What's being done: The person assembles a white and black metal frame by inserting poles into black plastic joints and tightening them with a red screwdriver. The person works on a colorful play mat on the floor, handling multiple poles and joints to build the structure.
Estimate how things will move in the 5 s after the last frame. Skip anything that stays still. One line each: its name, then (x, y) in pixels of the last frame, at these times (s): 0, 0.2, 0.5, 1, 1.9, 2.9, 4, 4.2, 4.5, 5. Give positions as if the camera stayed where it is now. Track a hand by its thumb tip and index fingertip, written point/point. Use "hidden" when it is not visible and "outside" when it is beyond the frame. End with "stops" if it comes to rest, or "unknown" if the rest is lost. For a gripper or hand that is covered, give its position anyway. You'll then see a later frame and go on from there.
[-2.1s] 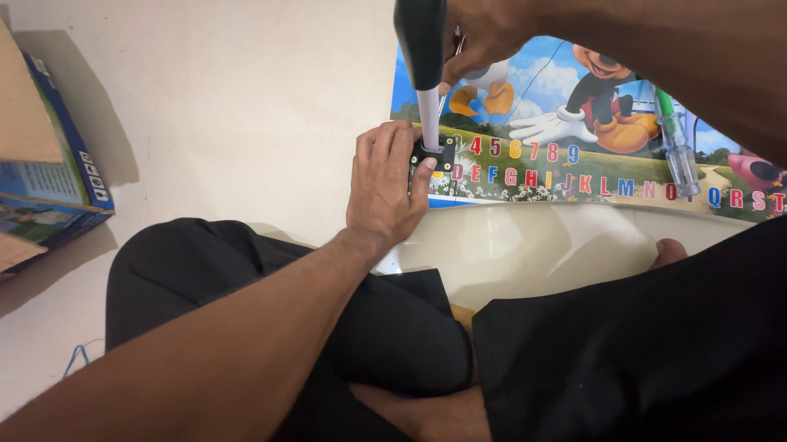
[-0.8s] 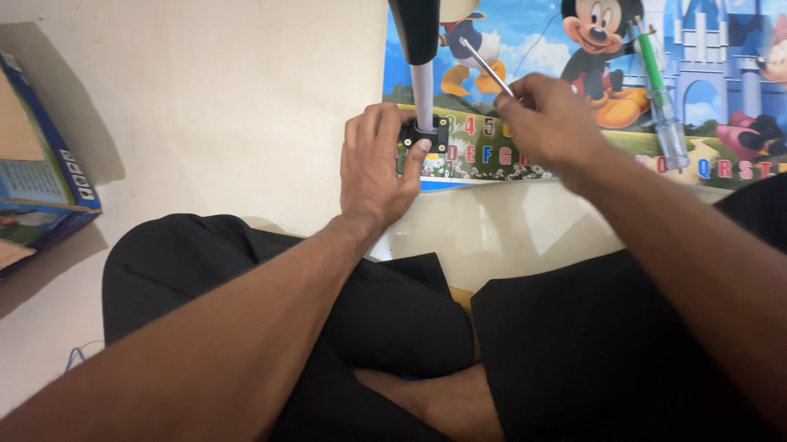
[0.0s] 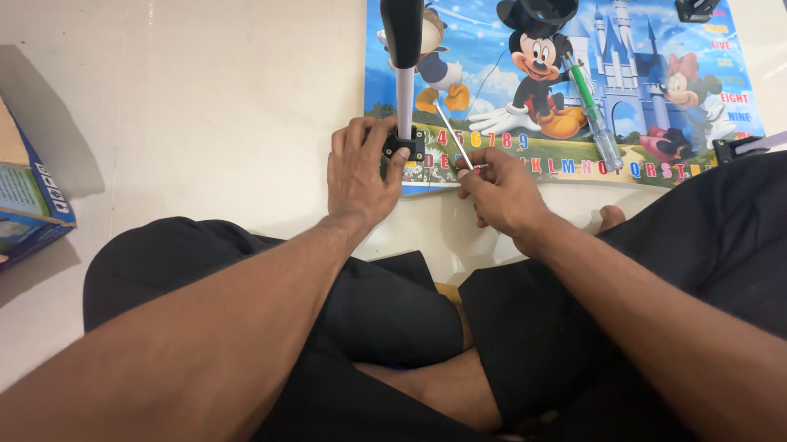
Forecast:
red-handled screwdriver: (467, 160) (465, 157) (475, 130) (503, 138) (488, 177) (417, 222) (418, 214) (419, 231) (421, 212) (421, 233)
left hand: (404, 156)/(393, 122) (404, 153)/(394, 123) (407, 151)/(392, 121) (408, 151)/(389, 128) (403, 162)/(399, 128) (404, 148)/(407, 112) (407, 149)/(411, 113) (404, 149)/(410, 114) (406, 148)/(410, 115) (406, 152)/(410, 122)
right hand: (462, 175)/(461, 168) (462, 171)/(465, 159) (472, 135)/(476, 116) (425, 126)/(425, 121) (481, 171)/(493, 170) (409, 229)/(428, 223) (415, 223)/(418, 223) (424, 213)/(412, 217) (409, 221)/(423, 233) (424, 197)/(413, 211)

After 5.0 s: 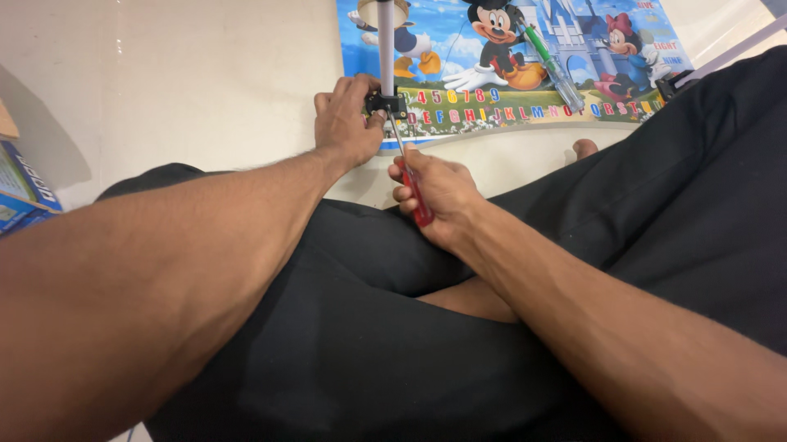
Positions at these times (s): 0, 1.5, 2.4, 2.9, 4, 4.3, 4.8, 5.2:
left hand: (379, 120)/(379, 90) (381, 121)/(378, 102) (383, 125)/(380, 104) (385, 129)/(379, 106) (386, 128)/(381, 104) (386, 130)/(381, 107) (369, 114)/(378, 112) (362, 123)/(361, 127)
right hand: (405, 140)/(396, 159) (409, 161)/(398, 171) (397, 164)/(390, 179) (396, 172)/(400, 181) (399, 167)/(392, 179) (398, 164)/(401, 176) (409, 187)/(412, 193) (411, 187)/(416, 196)

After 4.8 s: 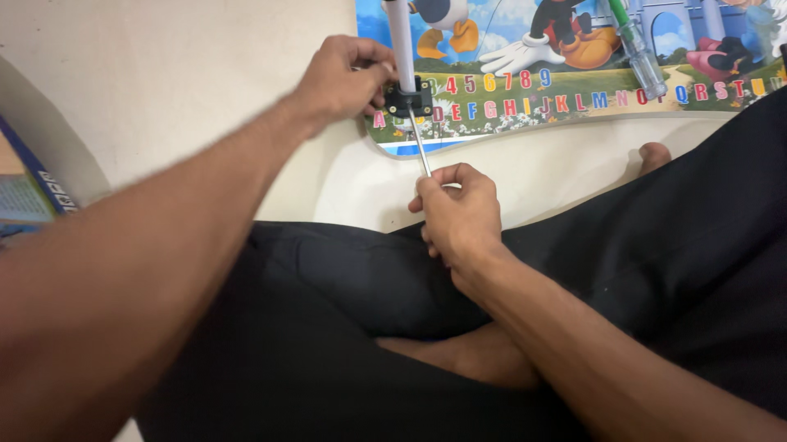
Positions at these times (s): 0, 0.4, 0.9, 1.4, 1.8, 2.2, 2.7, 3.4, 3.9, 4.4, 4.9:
red-handled screwdriver: (425, 169) (432, 170) (435, 162) (458, 142) (453, 143) (453, 141) (445, 151) (412, 167) (411, 165) (410, 176) (408, 158)
left hand: (386, 75)/(398, 71) (378, 85)/(378, 88) (386, 79)/(391, 98) (395, 107)/(386, 67) (396, 99)/(381, 71) (392, 103)/(382, 71) (386, 107)/(382, 76) (385, 104)/(384, 68) stops
right hand: (424, 184)/(428, 188) (427, 182)/(434, 190) (428, 175)/(434, 181) (449, 150)/(456, 153) (446, 152)/(453, 156) (446, 152)/(453, 154) (440, 166)/(449, 168) (404, 174)/(421, 178) (402, 173)/(421, 175) (410, 160)/(401, 172) (397, 162)/(414, 173)

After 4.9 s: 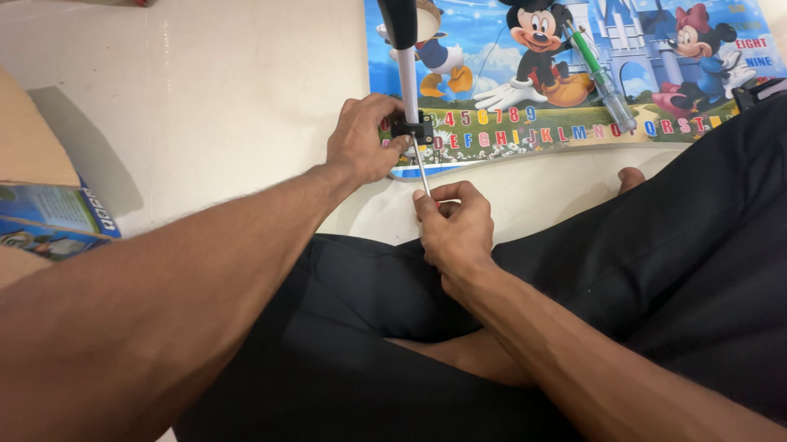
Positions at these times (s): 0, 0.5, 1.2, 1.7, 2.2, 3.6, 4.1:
red-handled screwdriver: (425, 190) (427, 217) (429, 215) (425, 189) (431, 195) (500, 136) (524, 114)
white and black U-shaped leg frame: (402, 39) (402, 39) (402, 39) (402, 39) (402, 39) (402, 39) outside
colorful Mickey Mouse tabletop: (562, 49) (562, 49) (562, 49) (562, 49) (562, 49) (562, 49) (592, 30)
left hand: (404, 144)/(403, 115) (406, 145)/(403, 117) (407, 144)/(404, 116) (405, 142)/(401, 113) (405, 134)/(401, 107) (409, 119)/(415, 89) (412, 107)/(415, 85)
right hand: (417, 194)/(431, 203) (410, 199)/(417, 208) (433, 190)/(416, 201) (420, 194)/(423, 216) (413, 191)/(446, 187) (487, 135)/(495, 138) (514, 118)/(521, 121)

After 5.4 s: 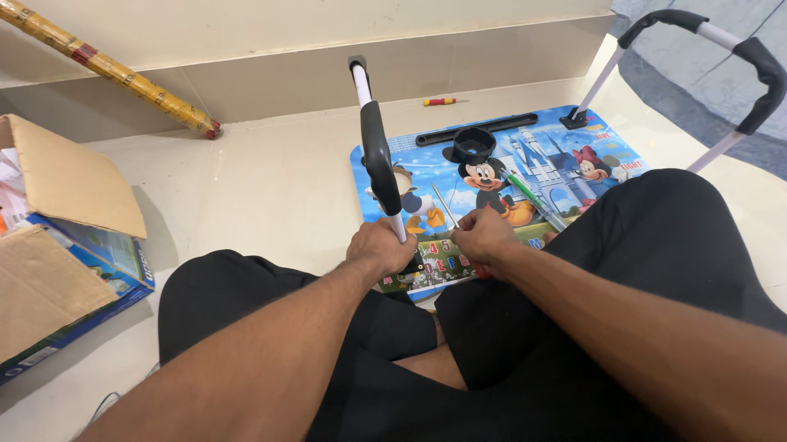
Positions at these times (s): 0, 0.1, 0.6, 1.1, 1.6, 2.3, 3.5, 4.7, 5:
red-handled screwdriver: (456, 225) (461, 226) (463, 227) (470, 234) (524, 137) (531, 171) (429, 221) (437, 207) (444, 218)
white and black U-shaped leg frame: (374, 141) (366, 137) (348, 137) (451, 117) (487, 118) (496, 145) (484, 153) stops
left hand: (416, 237)/(403, 239) (413, 236)/(402, 236) (414, 239)/(401, 238) (434, 233)/(425, 222) (443, 243)/(443, 228) (421, 259)/(424, 249) (400, 256)/(399, 236) (444, 231)/(435, 221) (447, 228)/(434, 219)
right hand: (452, 235)/(461, 234) (458, 237)/(466, 238) (460, 237)/(470, 240) (472, 213)/(472, 214) (505, 137)/(514, 150) (517, 181)/(527, 198) (443, 234)/(437, 230) (435, 210)/(437, 210) (443, 202)/(449, 199)

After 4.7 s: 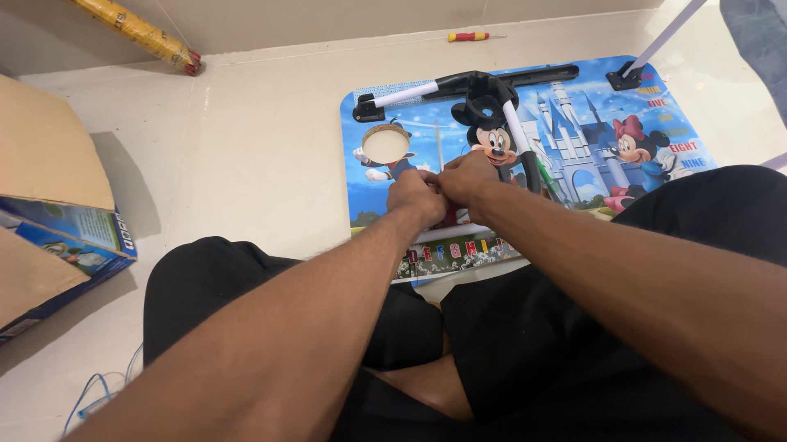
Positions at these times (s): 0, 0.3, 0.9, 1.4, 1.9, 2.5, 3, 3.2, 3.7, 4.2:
red-handled screwdriver: (443, 172) (450, 185) (451, 198) stops
small metal screw: hidden hidden hidden hidden (492, 131) (443, 135) (411, 117) (393, 117) hidden hidden
left hand: (448, 202)/(439, 188) (453, 199)/(438, 184) (549, 138)/(539, 103) (542, 136)/(544, 111) (490, 125)/(488, 140) (438, 135)/(442, 131) (409, 116)/(408, 113) (387, 123)/(386, 121) (383, 120)/(379, 118) (379, 120)/(380, 115)
right hand: (441, 176)/(443, 174) (450, 166)/(459, 163) (538, 133)/(545, 132) (537, 138)/(569, 130) (497, 130)/(499, 125) (452, 136)/(448, 141) (422, 116)/(418, 120) (409, 110)/(411, 111) (389, 110)/(391, 111) (387, 112)/(390, 116)

